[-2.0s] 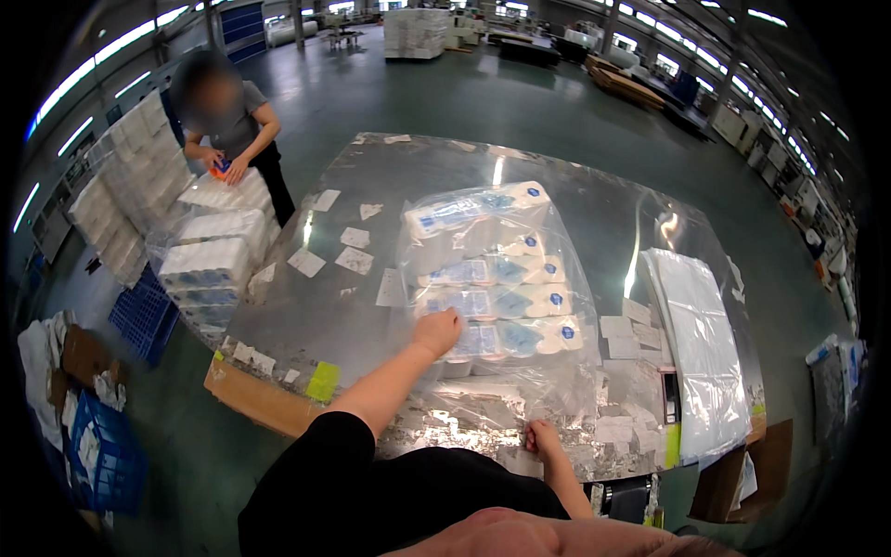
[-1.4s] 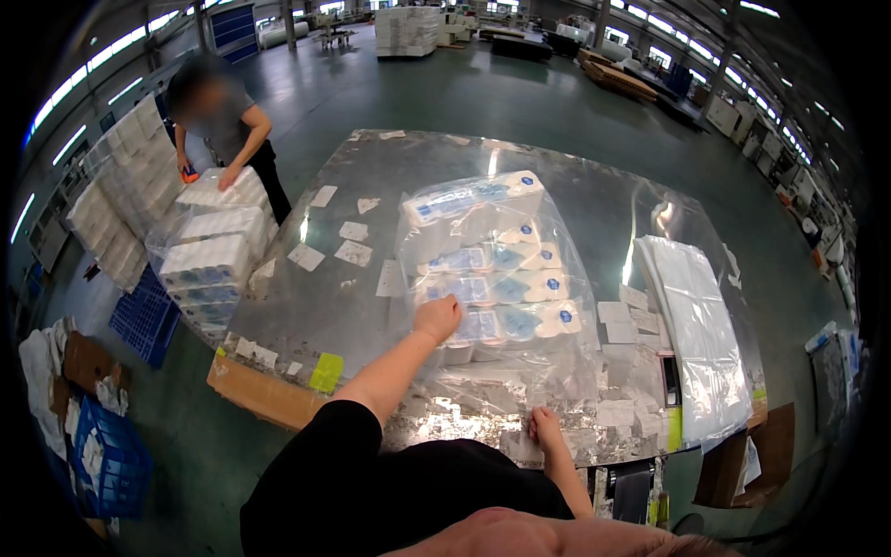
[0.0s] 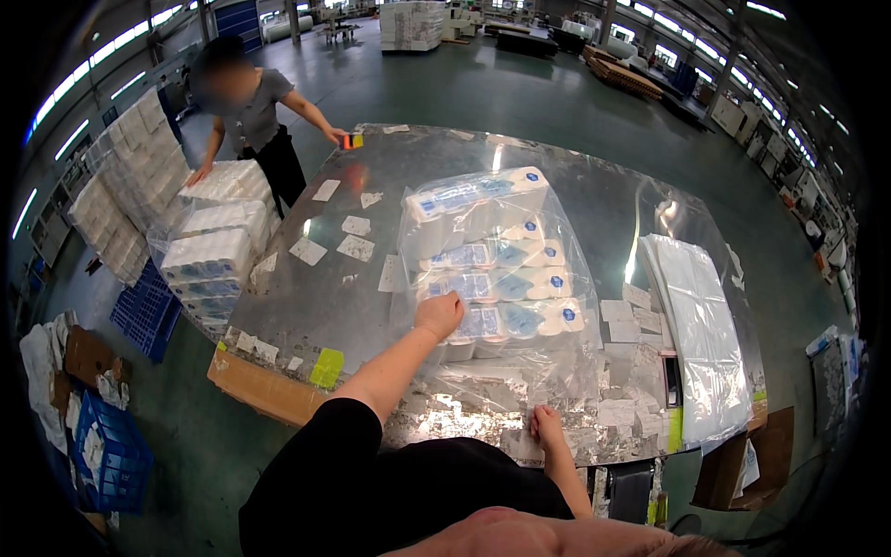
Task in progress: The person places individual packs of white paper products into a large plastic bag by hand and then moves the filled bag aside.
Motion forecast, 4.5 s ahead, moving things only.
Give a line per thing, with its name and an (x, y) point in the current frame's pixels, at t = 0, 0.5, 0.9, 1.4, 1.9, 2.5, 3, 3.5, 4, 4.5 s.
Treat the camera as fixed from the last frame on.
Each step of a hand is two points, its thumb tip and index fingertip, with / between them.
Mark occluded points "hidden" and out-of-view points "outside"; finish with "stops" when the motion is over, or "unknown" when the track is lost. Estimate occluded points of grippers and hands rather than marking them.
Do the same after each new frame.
white paper roll pack with blue print: hidden (648, 514) (648, 514) (648, 514) (648, 514) (648, 514) (633, 399) (587, 445) (603, 439) (504, 420)
left hand: (457, 303)/(452, 305) (458, 304)/(453, 305) (450, 301)/(441, 302) (450, 302)/(440, 300) (450, 300)/(440, 300) (454, 301)/(446, 300) (449, 301)/(441, 299) (451, 302)/(443, 301) (457, 316)/(454, 316) (485, 344)/(497, 338)
right hand: (535, 405)/(532, 416) (533, 407)/(532, 418) (591, 422)/(588, 428) (652, 554)/outside (638, 549)/(634, 551) (674, 454)/(680, 449) (598, 464)/(603, 462) (564, 490)/(565, 483) (600, 465)/(589, 450) (556, 401)/(550, 386)

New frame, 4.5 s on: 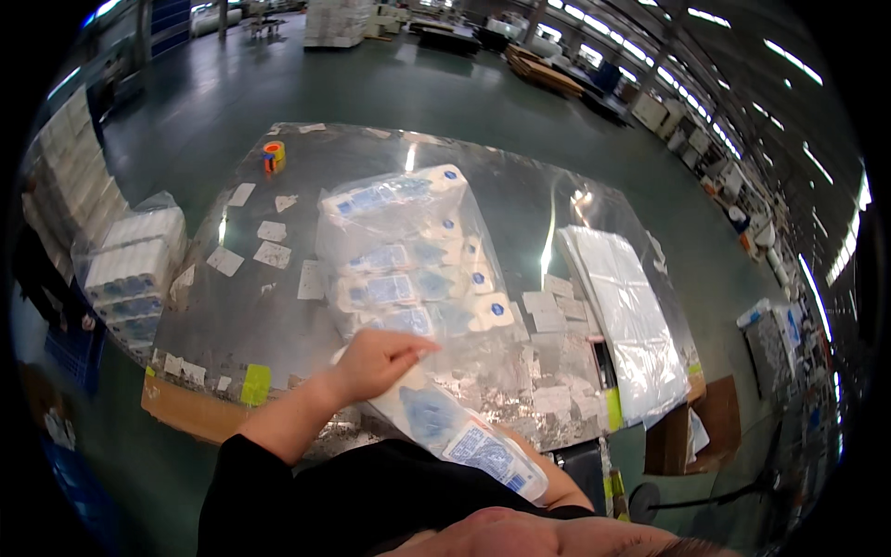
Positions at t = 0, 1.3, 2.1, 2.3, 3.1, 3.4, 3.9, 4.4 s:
large clear plastic bag: (415, 278) (384, 267) (405, 279) (406, 295) (407, 297) (401, 302) (413, 311) (413, 311)
white paper roll pack with blue print: (443, 422) (385, 199) (402, 201) stops
white paper roll pack with blue print: hidden hidden hidden (600, 407) (600, 407) (600, 407) (575, 385) (546, 389)
left hand: (416, 350)/(427, 343) (402, 397)/(410, 391) (367, 401)/(366, 396) (354, 415)/(356, 410) (389, 377)/(376, 346) (319, 439)/(296, 407) (316, 466)/(296, 445) (325, 425)/(321, 398)
right hand: (491, 397)/(483, 382) (388, 247)/(384, 240) (488, 327)/(497, 321) (478, 334)/(486, 326) (458, 367)/(456, 349) (512, 363)/(528, 340) (596, 391)/(602, 388) (522, 417)/(533, 410)

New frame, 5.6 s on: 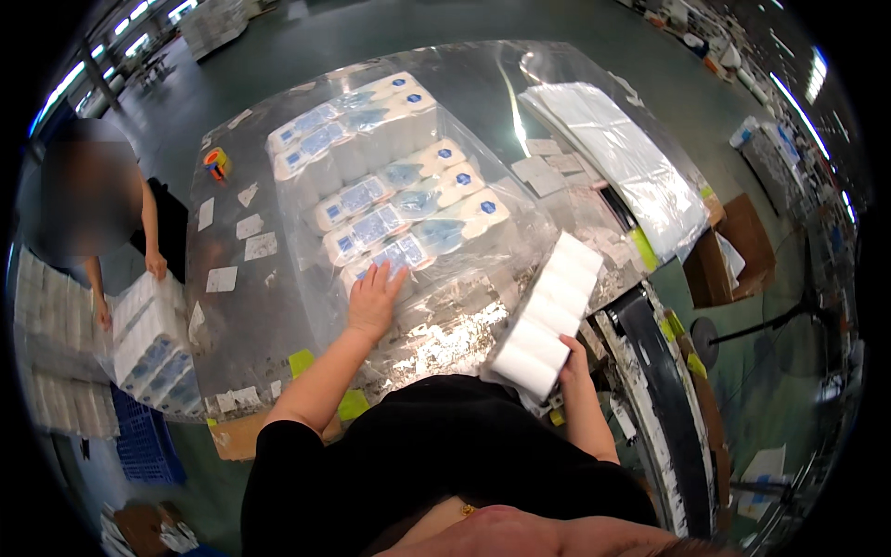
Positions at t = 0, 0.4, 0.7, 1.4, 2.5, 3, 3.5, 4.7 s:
large clear plastic bag: (397, 216) (385, 204) (385, 205) (391, 187) stops
white paper roll pack with blue print: (546, 315) (499, 328) (465, 289) (372, 161) (375, 150) stops
left hand: (385, 296)/(403, 271) (360, 228)/(368, 223) (361, 243)/(371, 241) (417, 293)/(426, 281) (381, 271)/(365, 248) (381, 252)/(363, 232) (381, 251)/(360, 230) (373, 242)/(355, 226)
right hand: (561, 338)/(552, 325) (555, 326)/(533, 317) (487, 289)/(468, 285) (353, 248)/(346, 230) (448, 215)/(452, 194) (441, 218)/(445, 194) (440, 211)/(444, 188) (440, 213)/(443, 205)

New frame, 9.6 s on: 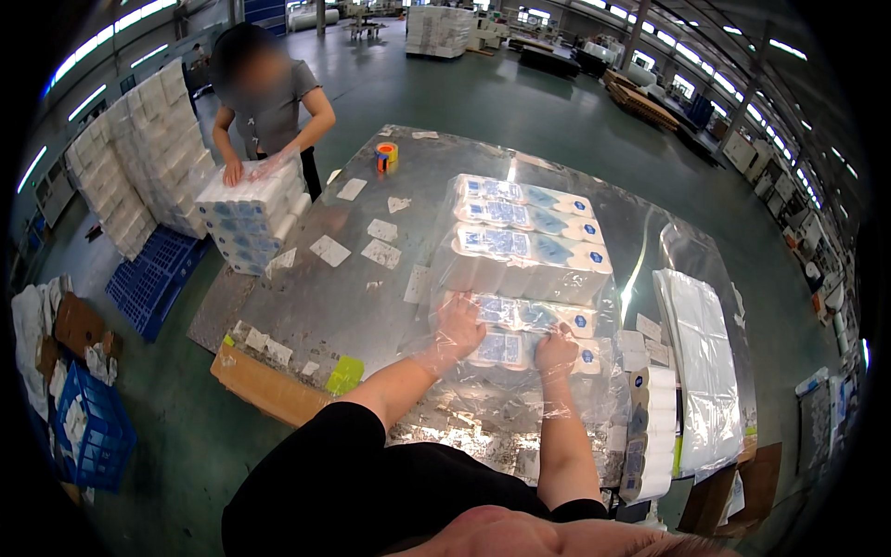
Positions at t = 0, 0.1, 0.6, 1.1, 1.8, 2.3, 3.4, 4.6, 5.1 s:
white paper roll pack with blue print: hidden (651, 502) (651, 502) (651, 502) (651, 502) (677, 493) (622, 452) (572, 477) (511, 417)
right hand: (549, 337)/(555, 327) (550, 338)/(555, 328) (548, 338)/(554, 328) (549, 338)/(555, 328) (542, 347)/(544, 339) (628, 475)/(630, 470) (546, 494)/(539, 500) (578, 509)/(558, 498) (538, 433)/(516, 426)

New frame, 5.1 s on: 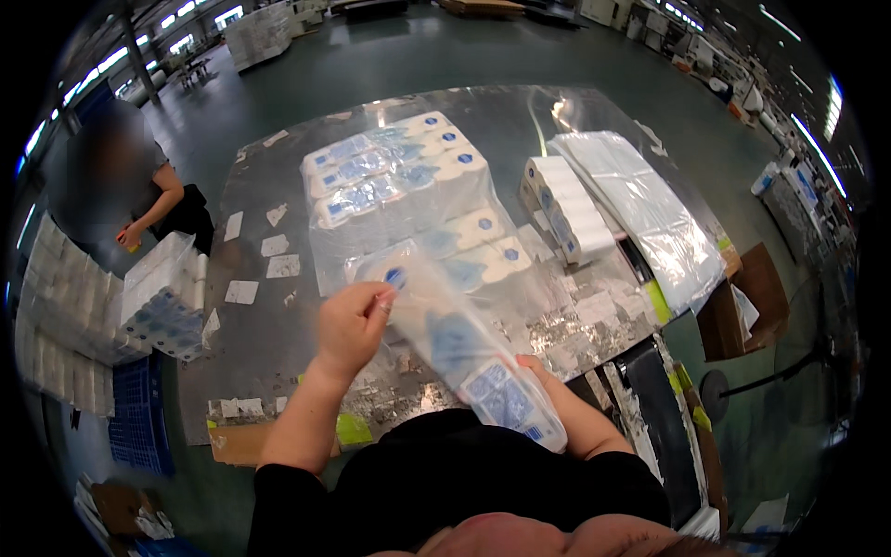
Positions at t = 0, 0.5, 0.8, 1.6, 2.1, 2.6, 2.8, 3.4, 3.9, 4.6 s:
large clear plastic bag: (415, 237) (413, 238) (411, 250) (404, 246) (407, 238) (406, 234) (408, 231) (424, 230) (423, 233) (433, 238)
white paper roll pack with blue print: (567, 209) (567, 209) (567, 209) (563, 207) (556, 206) (565, 283) (555, 349) (563, 392) (483, 357) (430, 252)
white paper roll pack with blue print: (462, 348) (411, 222) (414, 216) stops
left hand: (387, 295)/(387, 292) (434, 312)/(433, 312) (388, 282)/(388, 287) (391, 280)/(389, 284) (396, 276)/(391, 280) (395, 276)/(390, 281) (399, 275)/(393, 280) (406, 288)/(406, 288) (384, 315)/(390, 303) (354, 368)/(338, 352)
right hand: (501, 348)/(478, 352) (438, 275)/(432, 254) (551, 313)/(542, 320) (560, 278)/(558, 284) (552, 260)/(549, 262) (562, 362)/(557, 367) (582, 395)/(579, 391) (588, 413)/(571, 413) (545, 353)/(519, 350) (564, 278)/(584, 272)

